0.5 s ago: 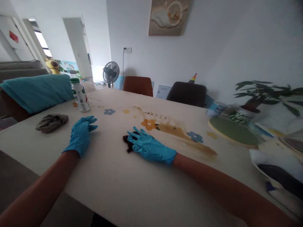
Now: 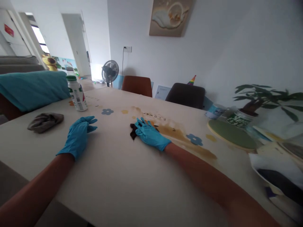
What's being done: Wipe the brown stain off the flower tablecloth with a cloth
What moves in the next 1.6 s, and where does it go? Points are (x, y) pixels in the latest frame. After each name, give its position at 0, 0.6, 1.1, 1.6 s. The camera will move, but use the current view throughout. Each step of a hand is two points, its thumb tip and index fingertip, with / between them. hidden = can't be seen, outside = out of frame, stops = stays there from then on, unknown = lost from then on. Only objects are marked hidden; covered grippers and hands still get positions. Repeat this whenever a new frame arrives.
small dark brown cloth: (134, 131) (136, 108) (101, 119) (114, 149)
left hand: (88, 124)/(93, 119) (82, 120)/(83, 113) (79, 121)/(79, 113) (79, 124)/(78, 115)
right hand: (135, 133)/(131, 128) (135, 106)/(137, 104) (102, 122)/(99, 121) (115, 159)/(106, 154)

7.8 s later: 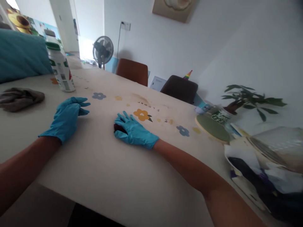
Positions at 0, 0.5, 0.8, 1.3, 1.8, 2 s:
small dark brown cloth: (119, 129) (109, 99) (141, 99) hidden hidden hidden
left hand: (80, 108)/(85, 101) (84, 108)/(87, 103) (84, 107)/(88, 102) (86, 107)/(89, 103) stops
right hand: (112, 135)/(110, 125) (107, 99)/(112, 100) (138, 96)/(137, 98) (103, 108)/(103, 103) (123, 96)/(122, 95) (142, 95)/(141, 95)

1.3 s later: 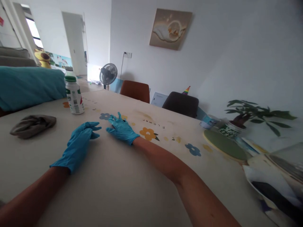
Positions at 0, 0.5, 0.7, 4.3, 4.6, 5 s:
small dark brown cloth: hidden hidden hidden (196, 163) (144, 148) (105, 131)
right hand: (108, 128)/(108, 122) (128, 114)/(126, 113) (145, 113)/(144, 112) (195, 165)/(192, 154) (140, 151)/(143, 138) (103, 131)/(108, 126)

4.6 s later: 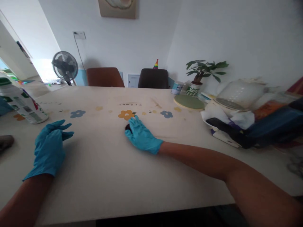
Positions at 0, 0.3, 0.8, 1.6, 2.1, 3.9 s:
small dark brown cloth: (128, 128) (84, 128) (91, 131) (152, 138) (189, 155) (118, 105)
left hand: (63, 134)/(64, 124) (63, 138)/(63, 124) (87, 126)/(82, 118) (150, 153)/(151, 138) (180, 160)/(194, 158) (121, 102)/(120, 106)
right hand: (125, 132)/(125, 121) (80, 129)/(86, 122) unknown

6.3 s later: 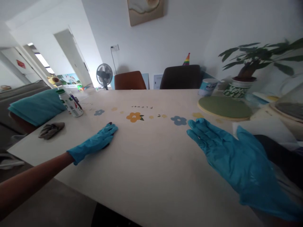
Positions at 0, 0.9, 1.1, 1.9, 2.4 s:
small dark brown cloth: (109, 128) (193, 142) (190, 128) (164, 109) (166, 137)
left hand: (113, 137)/(117, 129) (205, 168)/(219, 153) (202, 145)/(208, 138) (170, 109)/(168, 105) (163, 158)/(171, 146)
right hand: (232, 130)/(205, 120) (257, 121)/(230, 109) (262, 121)/(233, 108) (268, 123)/(237, 109) (237, 123)/(216, 113)

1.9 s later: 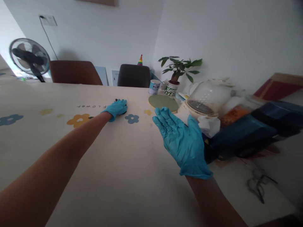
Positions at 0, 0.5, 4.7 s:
small dark brown cloth: (120, 106) (120, 137) (143, 143)
left hand: (125, 106)/(124, 102) (117, 161)/(126, 145) (145, 137)/(149, 134)
right hand: (183, 114)/(169, 105) (169, 116)/(156, 109) (203, 112)/(181, 98)

